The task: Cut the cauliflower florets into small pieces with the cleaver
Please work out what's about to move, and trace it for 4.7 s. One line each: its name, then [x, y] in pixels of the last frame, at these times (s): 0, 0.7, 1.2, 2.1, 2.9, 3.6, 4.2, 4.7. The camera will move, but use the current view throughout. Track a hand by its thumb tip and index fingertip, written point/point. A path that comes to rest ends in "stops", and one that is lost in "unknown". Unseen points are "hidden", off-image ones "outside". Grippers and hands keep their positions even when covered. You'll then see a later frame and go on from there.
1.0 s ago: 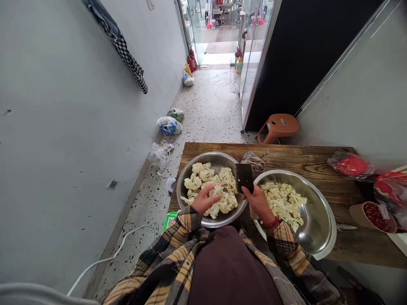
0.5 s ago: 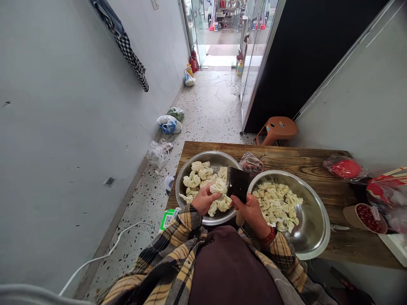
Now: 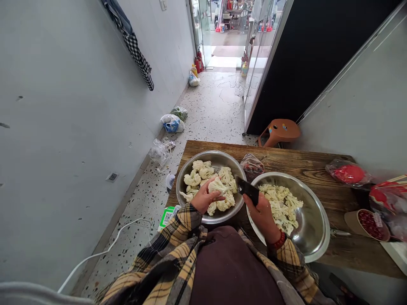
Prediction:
cleaver with wooden handle: [248, 191] [236, 195] [236, 189] [237, 180] [224, 184] [256, 192] [289, 200] [293, 208]
cauliflower floret: [217, 186] [220, 192] [208, 188] [198, 190] [217, 194] hidden hidden hidden
small cauliflower floret: hidden hidden hidden hidden hidden [207, 179] [230, 189] [265, 197]
left hand: [222, 193]/[221, 180] [227, 199]/[223, 191] [214, 193]/[212, 185] [203, 190]/[204, 184] [231, 202]/[232, 205] [213, 180]/[213, 180] [230, 178]/[236, 185] [265, 202]/[264, 190]
right hand: [244, 196]/[240, 192] [234, 201]/[228, 195] unknown

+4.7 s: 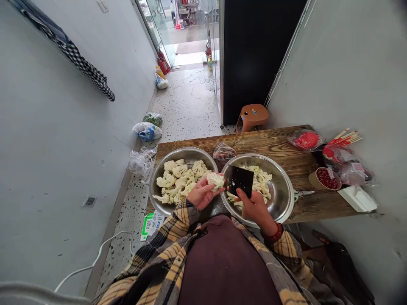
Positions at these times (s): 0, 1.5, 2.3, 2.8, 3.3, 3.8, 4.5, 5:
cleaver with wooden handle: [241, 184] [235, 187] [248, 183] [236, 188] [232, 184] [234, 192] [246, 191] [255, 183]
small cauliflower floret: [216, 180] [218, 188] [217, 182] [217, 184] [217, 185] [224, 194] [229, 209] hidden
left hand: [215, 185]/[216, 175] [223, 190]/[224, 178] [219, 182]/[222, 175] unknown
right hand: [238, 189]/[234, 195] [232, 195]/[231, 197] [245, 190]/[246, 200] [235, 196]/[236, 205] [230, 193]/[229, 191] [235, 201]/[237, 200] [244, 198]/[246, 199] [253, 190]/[254, 187]

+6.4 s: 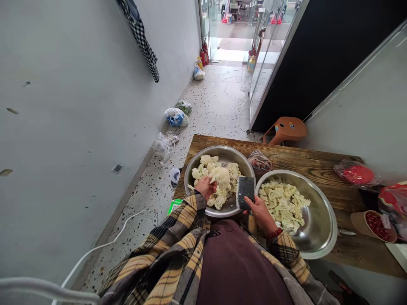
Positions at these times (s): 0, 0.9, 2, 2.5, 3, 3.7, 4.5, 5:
cleaver with wooden handle: [246, 195] [244, 194] [256, 196] stops
large cauliflower floret: hidden [230, 183] [238, 174] [233, 176] [239, 175] [246, 173] [234, 175] [239, 176]
right hand: [244, 197]/[243, 198] [236, 191]/[239, 181] unknown

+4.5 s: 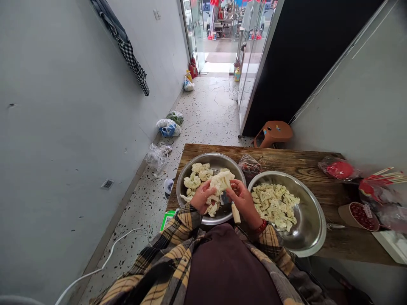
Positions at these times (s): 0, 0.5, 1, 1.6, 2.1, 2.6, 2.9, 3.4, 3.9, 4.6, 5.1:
large cauliflower floret: [221, 181] [227, 182] [226, 183] [229, 181] [225, 182] [222, 183] [223, 184] [231, 184] [244, 180] [299, 193] [260, 186]
small cauliflower sprig: hidden hidden hidden hidden hidden hidden hidden hidden [217, 186] [255, 186] [221, 181]
left hand: [218, 189]/[220, 181] [219, 188]/[224, 187] [228, 190]/[227, 187] [225, 192]/[222, 188] [225, 191]/[224, 190] [226, 189]/[223, 182] [227, 191]/[226, 184] [231, 190]/[229, 188] [222, 181]/[220, 183] [262, 182]/[258, 185] [228, 190]/[222, 180]
right hand: [228, 189]/[229, 182] [229, 190]/[228, 194] unknown

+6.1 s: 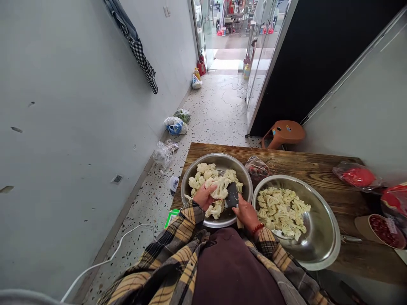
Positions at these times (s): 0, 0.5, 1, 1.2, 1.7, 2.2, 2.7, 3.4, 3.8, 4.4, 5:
cleaver with wooden handle: [232, 197] [250, 182] [229, 179] [227, 179] [256, 181] [242, 179] [275, 190] [244, 196] [245, 190] [234, 202] [231, 204]
large cauliflower floret: [219, 187] [217, 186] [223, 193] [223, 193] [224, 196] [235, 200] [226, 196] [226, 203] [225, 207] [220, 198] [219, 200]
left hand: [219, 186]/[218, 182] [221, 189]/[218, 182] [227, 195]/[225, 188] [228, 196]/[226, 189] [228, 195]/[228, 193] [241, 206]/[240, 198] [228, 199]/[228, 192] [230, 210]/[230, 205] [229, 211]/[228, 206] [223, 195]/[221, 193] [225, 197]/[223, 195]
right hand: [235, 208]/[235, 196] [247, 198]/[253, 184] [228, 198]/[233, 203] [231, 197]/[233, 202] [261, 197]/[255, 197] [245, 199]/[249, 180] [268, 197]/[270, 192] [241, 203]/[240, 208] [238, 194]/[237, 201] [235, 205]/[231, 199] [235, 207]/[234, 206]

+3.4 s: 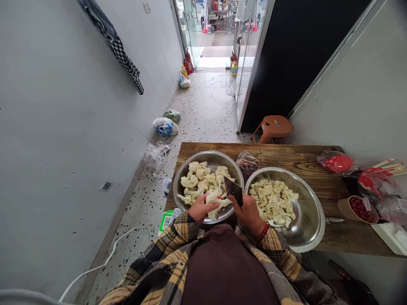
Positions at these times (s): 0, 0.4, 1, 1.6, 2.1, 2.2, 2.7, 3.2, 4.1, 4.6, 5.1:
cleaver with wooden handle: [234, 191] [235, 185] [225, 197] [223, 200] [222, 194] [223, 195] [232, 183] [236, 186] [242, 199] [247, 201] [253, 201]
large cauliflower floret: [216, 199] [216, 203] [211, 194] [210, 196] [213, 196] [214, 196] [214, 194] [212, 192] [226, 191] [234, 194] [241, 195]
left hand: [221, 204]/[221, 200] [220, 206]/[219, 201] [213, 191]/[212, 190] [216, 193]/[214, 191] [220, 195]/[218, 193] [220, 196]/[219, 194] [221, 194]/[218, 190] [211, 188]/[214, 183] [234, 199]/[233, 186] [240, 203]/[236, 188] [247, 203]/[244, 192]
right hand: [231, 197]/[231, 202] [228, 189]/[228, 196] [226, 200]/[222, 195] [227, 202]/[226, 202] [224, 202]/[219, 189] [224, 203]/[217, 191] [229, 184]/[226, 184] [232, 191]/[233, 196] [241, 205]/[236, 195] [247, 207]/[242, 198] [253, 205]/[248, 197]

